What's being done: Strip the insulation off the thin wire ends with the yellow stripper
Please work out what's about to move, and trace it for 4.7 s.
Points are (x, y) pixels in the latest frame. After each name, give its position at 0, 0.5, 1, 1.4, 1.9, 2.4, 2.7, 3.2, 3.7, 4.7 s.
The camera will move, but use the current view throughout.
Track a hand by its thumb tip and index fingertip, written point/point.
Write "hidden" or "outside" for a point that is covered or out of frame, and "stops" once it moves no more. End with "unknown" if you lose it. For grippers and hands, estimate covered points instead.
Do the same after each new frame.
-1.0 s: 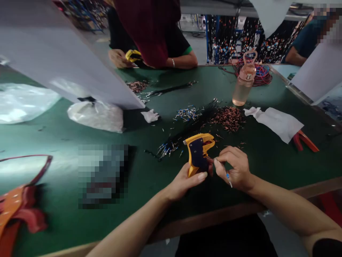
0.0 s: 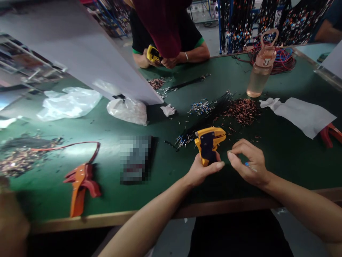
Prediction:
yellow and navy wire stripper: (208, 144) (213, 147) (215, 150) (214, 151) (208, 145) (201, 139) (198, 138) (203, 139) (213, 145) (210, 145)
thin black wire with blue tip: (242, 161) (248, 138) (244, 138) (244, 139) (247, 138) (237, 145) (238, 142) (243, 141) (237, 152) (235, 157)
left hand: (223, 164)/(217, 163) (215, 175)/(225, 162) (217, 178)/(226, 166) (222, 176)/(221, 173) (220, 167)/(219, 166) (211, 162)/(223, 146) (210, 160)/(219, 144) (214, 163)/(222, 145) (220, 173)/(227, 160) (225, 163)/(215, 170)
right hand: (229, 153)/(230, 162) (236, 141)/(237, 148) (233, 142)/(234, 148) (233, 143)/(235, 148) (234, 138)/(236, 145) (225, 148)/(226, 154) (226, 147)/(225, 149) (234, 141)/(230, 145) (227, 151)/(222, 155) (223, 154)/(221, 159)

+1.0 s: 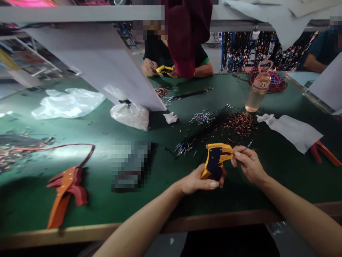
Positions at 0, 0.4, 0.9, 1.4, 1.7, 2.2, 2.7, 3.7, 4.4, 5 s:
yellow and navy wire stripper: (215, 159) (214, 160) (209, 154) (203, 148) (200, 147) (204, 148) (214, 154) (211, 154) (214, 158) (215, 160)
thin black wire with blue tip: (243, 149) (243, 149) (246, 149) (236, 155) (237, 153) (242, 152) (236, 162) (235, 167) (241, 147) (239, 147)
left hand: (217, 187)/(225, 176) (222, 185)/(220, 183) (221, 176)/(218, 176) (212, 171)/(222, 155) (211, 169)/(219, 153) (214, 172)/(222, 155) (220, 182)/(226, 169) (224, 172)/(214, 179) (218, 186)/(226, 173) (224, 185)/(222, 183)
right hand: (233, 153)/(233, 158) (233, 153)/(234, 158) (234, 149)/(235, 155) (224, 158)/(225, 164) (226, 157)/(224, 158) (234, 152)/(230, 155) (227, 161)/(222, 164) (224, 163)/(222, 168) (236, 149)/(234, 153) (234, 151)/(233, 156)

